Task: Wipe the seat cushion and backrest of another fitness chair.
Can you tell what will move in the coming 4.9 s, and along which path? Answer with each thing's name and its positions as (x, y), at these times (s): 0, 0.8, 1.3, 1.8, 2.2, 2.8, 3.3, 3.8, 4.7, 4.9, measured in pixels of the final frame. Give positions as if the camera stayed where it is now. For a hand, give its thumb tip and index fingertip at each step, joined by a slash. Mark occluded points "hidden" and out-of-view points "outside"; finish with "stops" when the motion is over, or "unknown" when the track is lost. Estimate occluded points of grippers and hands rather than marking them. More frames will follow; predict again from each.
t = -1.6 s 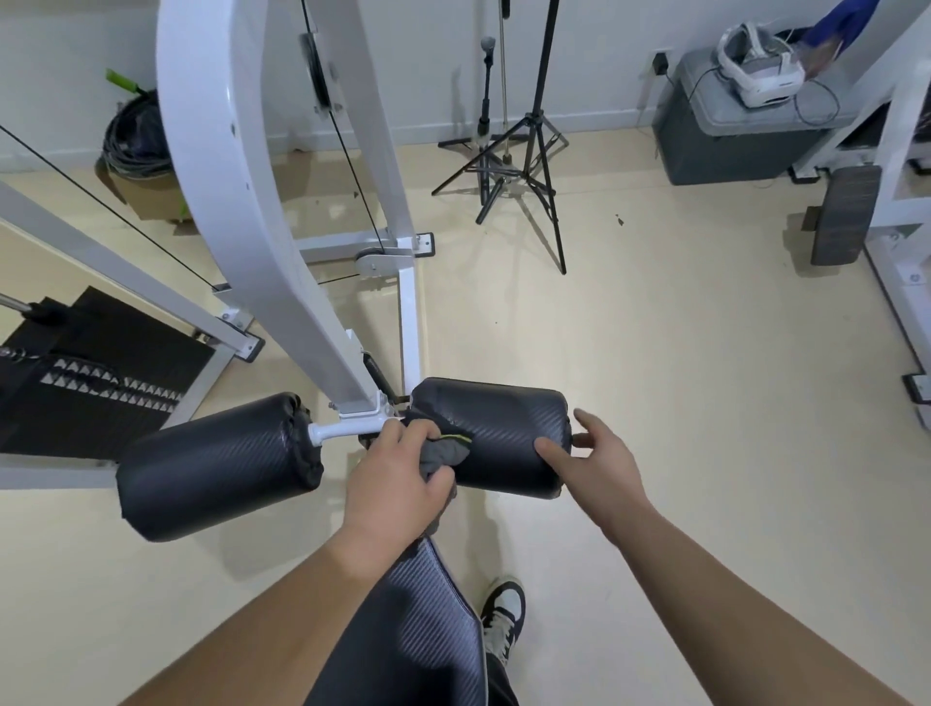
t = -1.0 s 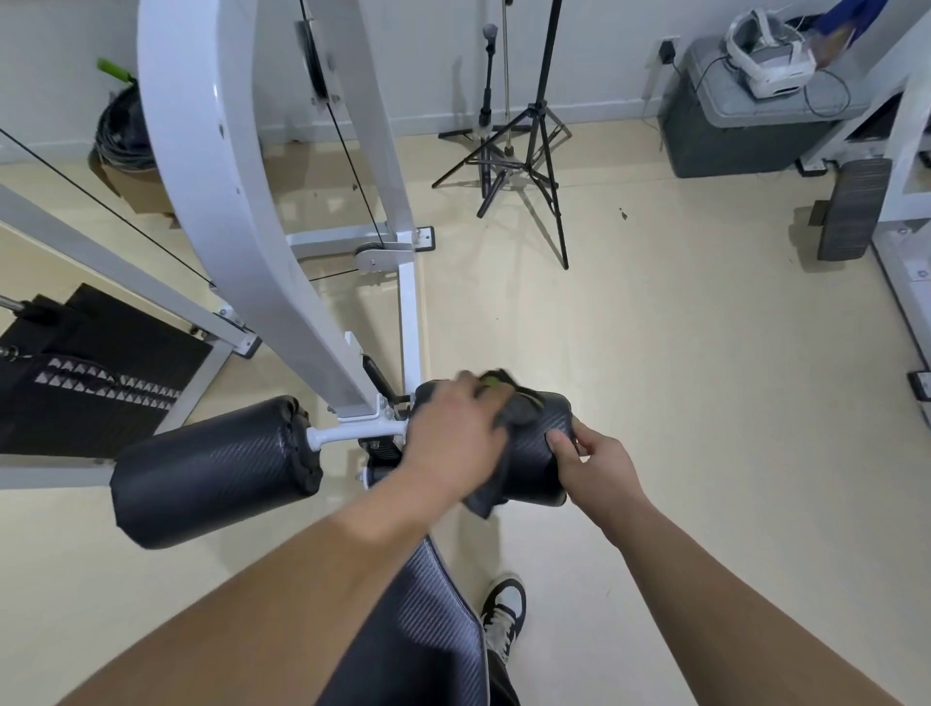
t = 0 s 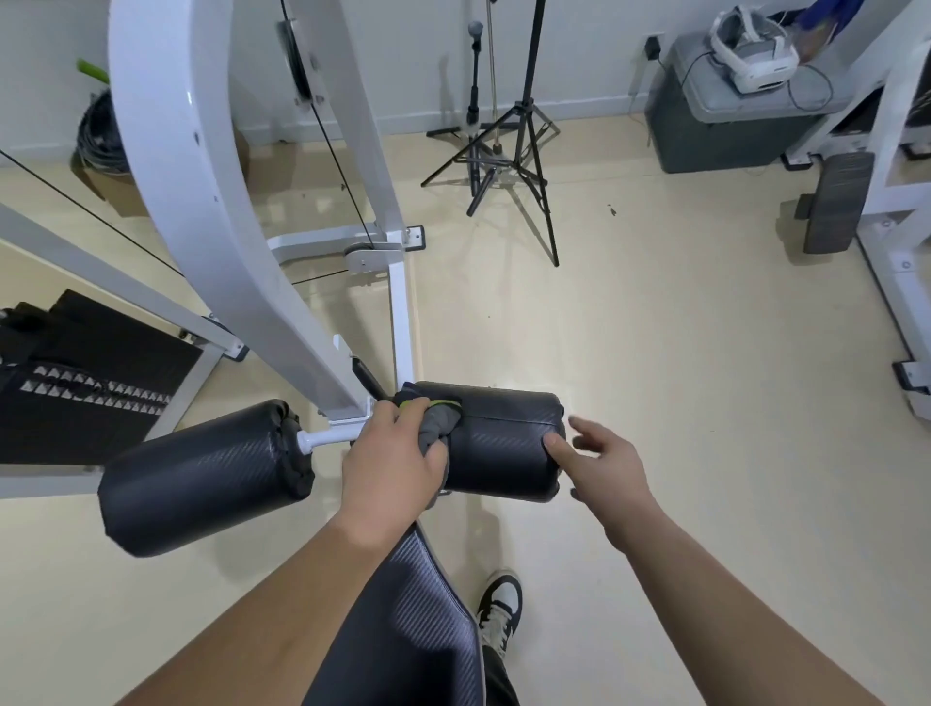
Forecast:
gray and green cleaning cloth: (435, 428) (432, 428) (422, 452) (522, 433) (537, 425) (444, 460) (531, 436) (507, 451) (443, 430) (442, 447)
left hand: (430, 438)/(421, 397) (423, 399)/(417, 387) (414, 464)/(422, 427) (517, 425)/(521, 394) (529, 429)/(525, 409) (437, 491)/(438, 449) (509, 459)/(521, 426) (492, 476)/(496, 440) (426, 408)/(425, 388) (432, 482)/(431, 442)
right hand: (549, 438)/(554, 428) (548, 444)/(553, 422) (542, 438)/(558, 413) (549, 453)/(545, 444) (546, 468)/(537, 446) (550, 452)/(562, 427) (555, 449)/(540, 441) (546, 459)/(560, 456) (540, 485)/(554, 443) (546, 451)/(575, 426)

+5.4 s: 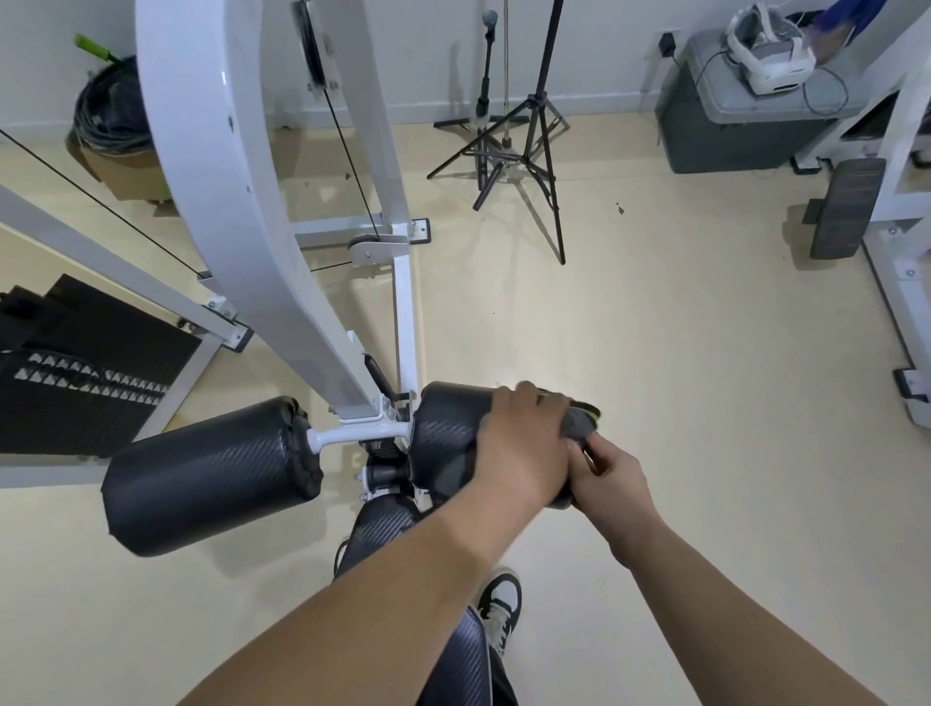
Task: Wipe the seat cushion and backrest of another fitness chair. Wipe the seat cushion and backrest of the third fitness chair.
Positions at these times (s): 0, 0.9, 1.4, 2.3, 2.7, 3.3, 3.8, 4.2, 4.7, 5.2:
gray and green cleaning cloth: (567, 428) (444, 426) (433, 657) outside hidden hidden hidden hidden hidden hidden
left hand: (553, 432)/(554, 400) (426, 415)/(432, 393) (420, 623)/(439, 591) outside unknown
right hand: (567, 448)/(554, 441) (561, 469)/(578, 435) (557, 539)/(551, 564) outside unknown

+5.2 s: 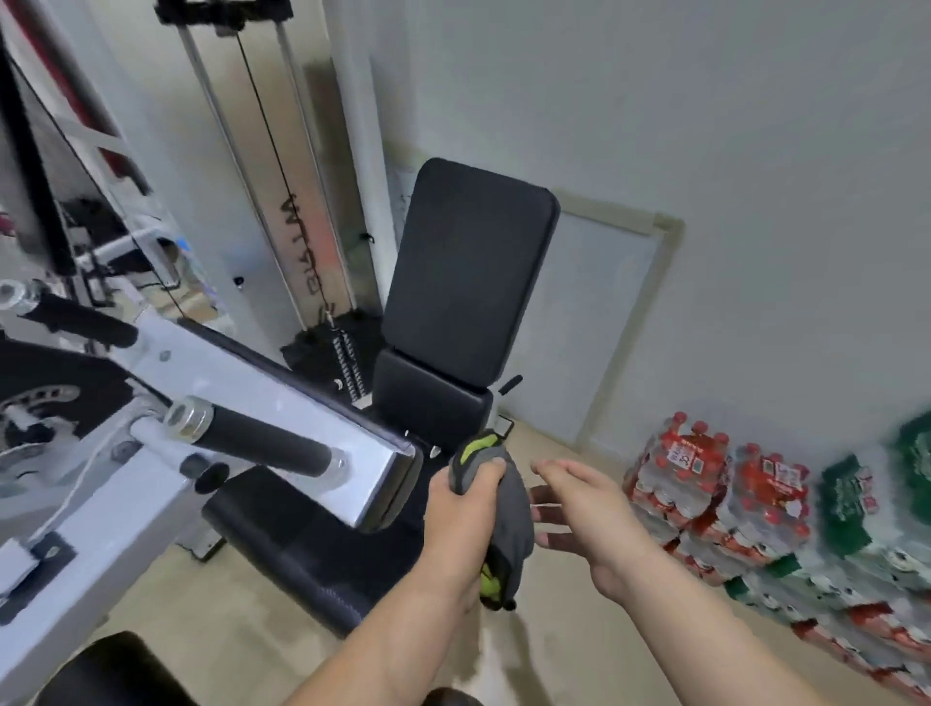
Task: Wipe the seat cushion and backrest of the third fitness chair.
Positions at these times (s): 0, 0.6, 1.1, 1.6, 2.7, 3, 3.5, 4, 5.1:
gray and green cleaning cloth: (499, 517) (496, 289) (532, 187) (489, 166) (425, 186) (469, 169) (567, 175) (526, 179) (403, 208)
left hand: (503, 461)/(487, 461) (484, 268)/(475, 270) (548, 203)/(523, 177) (500, 178)/(477, 160) (425, 181)/(408, 189) (469, 170)/(450, 151) (572, 178)/(568, 167) (525, 199)/(512, 171) (408, 211)/(381, 205)
right hand: (537, 466)/(527, 471) (550, 213)/(552, 209) (541, 189)/(532, 190) (537, 187)/(531, 187) (495, 175)/(502, 182) (507, 176)/(510, 177) (558, 224)/(548, 204) (558, 190)/(551, 187) (459, 163)/(457, 166)

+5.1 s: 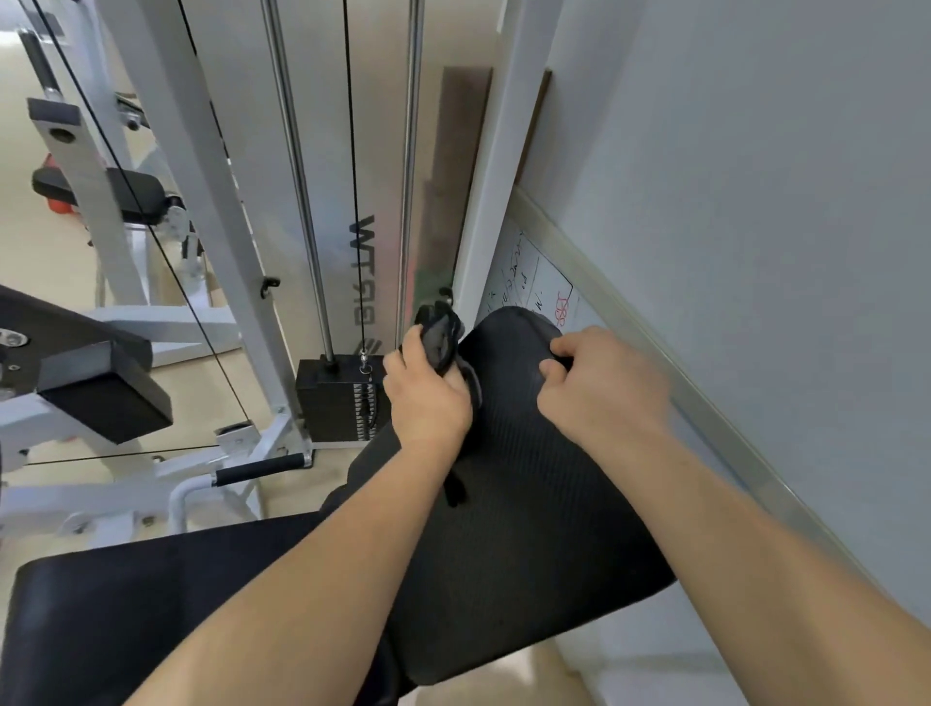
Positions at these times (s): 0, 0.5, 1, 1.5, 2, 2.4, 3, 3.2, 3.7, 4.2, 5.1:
gray and green cleaning cloth: (444, 352) (505, 437) (437, 551) (473, 612) (410, 627) (394, 587) (429, 625) (427, 655) (365, 521) (383, 408) (385, 416)
left hand: (447, 365)/(416, 331) (512, 450)/(474, 408) (435, 541)/(392, 530) (486, 620)/(445, 581) (410, 624)/(380, 599) (400, 613)/(371, 568) (445, 633)/(414, 600) (425, 621)/(413, 616) (377, 528)/(349, 516) (392, 419)/(375, 394) (389, 411)/(404, 393)
right hand: (554, 358)/(554, 351) (556, 362)/(556, 367) (601, 485)/(616, 448) (615, 579)/(642, 534) (494, 628)/(516, 602) (499, 622)/(518, 605) (497, 638)/(512, 637) outside (456, 361)/(465, 355) (480, 312)/(500, 323) (411, 375)/(427, 373)

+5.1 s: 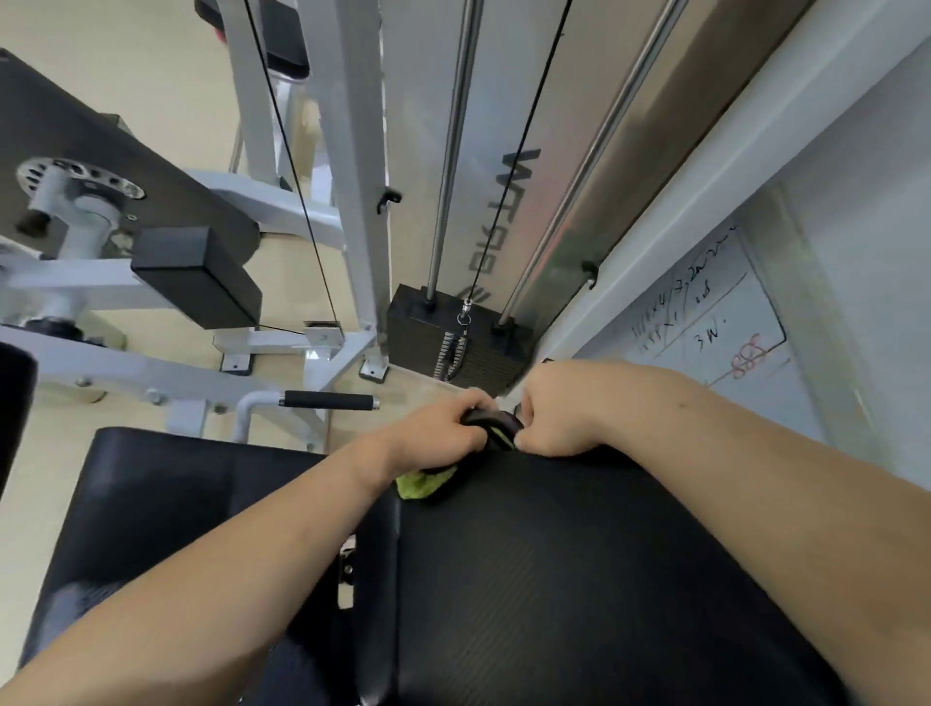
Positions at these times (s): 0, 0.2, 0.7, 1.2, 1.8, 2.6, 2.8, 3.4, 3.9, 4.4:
gray and green cleaning cloth: (465, 444) (448, 449) (460, 440) (411, 598) outside outside outside outside outside (371, 638)
left hand: (473, 442)/(498, 421) (443, 452)/(463, 437) (454, 466)/(474, 425) (425, 631)/(402, 580) outside outside outside outside outside (370, 638)/(382, 627)
right hand: (519, 433)/(541, 436) (492, 434)/(510, 433) (472, 441)/(489, 433) (446, 675)/(452, 641) outside outside outside outside outside (401, 703)/outside

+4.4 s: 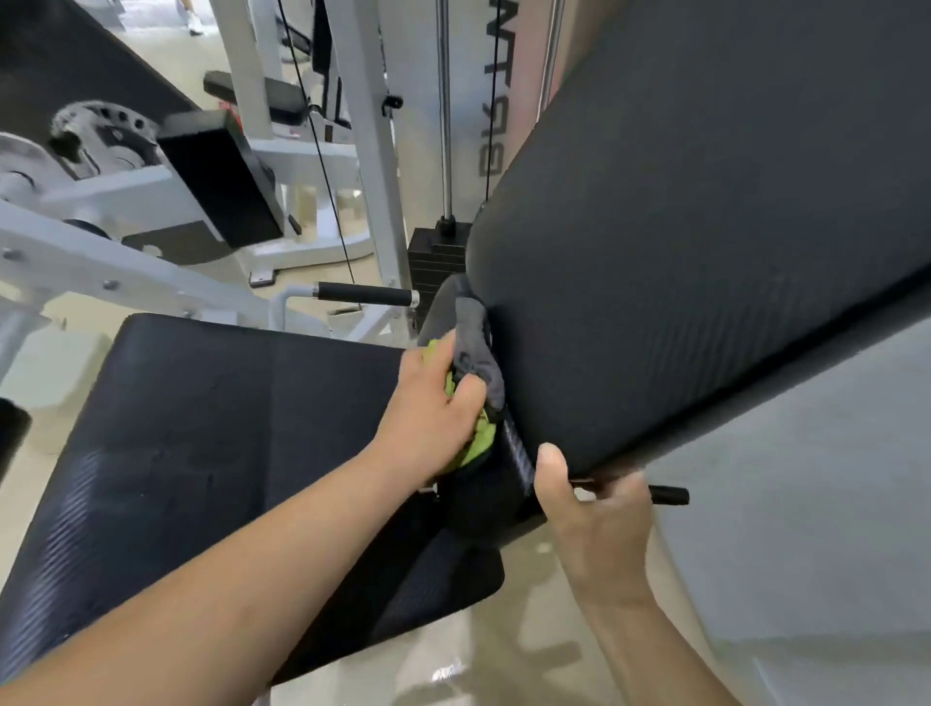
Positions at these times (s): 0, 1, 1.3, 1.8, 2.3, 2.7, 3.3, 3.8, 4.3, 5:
gray and green cleaning cloth: (473, 381) (487, 409) (454, 284) (478, 457) (427, 425) (461, 397) (412, 515) (449, 599) (464, 588) (414, 494)
left hand: (471, 380)/(484, 364) (486, 410)/(484, 396) (445, 297)/(448, 276) (469, 458)/(467, 433) (416, 435)/(410, 423) (453, 404)/(453, 385) (408, 509)/(413, 479) (431, 590)/(443, 560) (443, 613)/(452, 596) (423, 520)/(408, 482)
right hand: (532, 460)/(551, 458) (514, 449)/(563, 433) (515, 441)/(557, 424) (510, 464)/(550, 457) (510, 475)/(545, 486) (517, 479)/(545, 490) (474, 554)/(509, 529) (491, 556)/(482, 569) (493, 553)/(486, 556) (478, 555)/(491, 571)

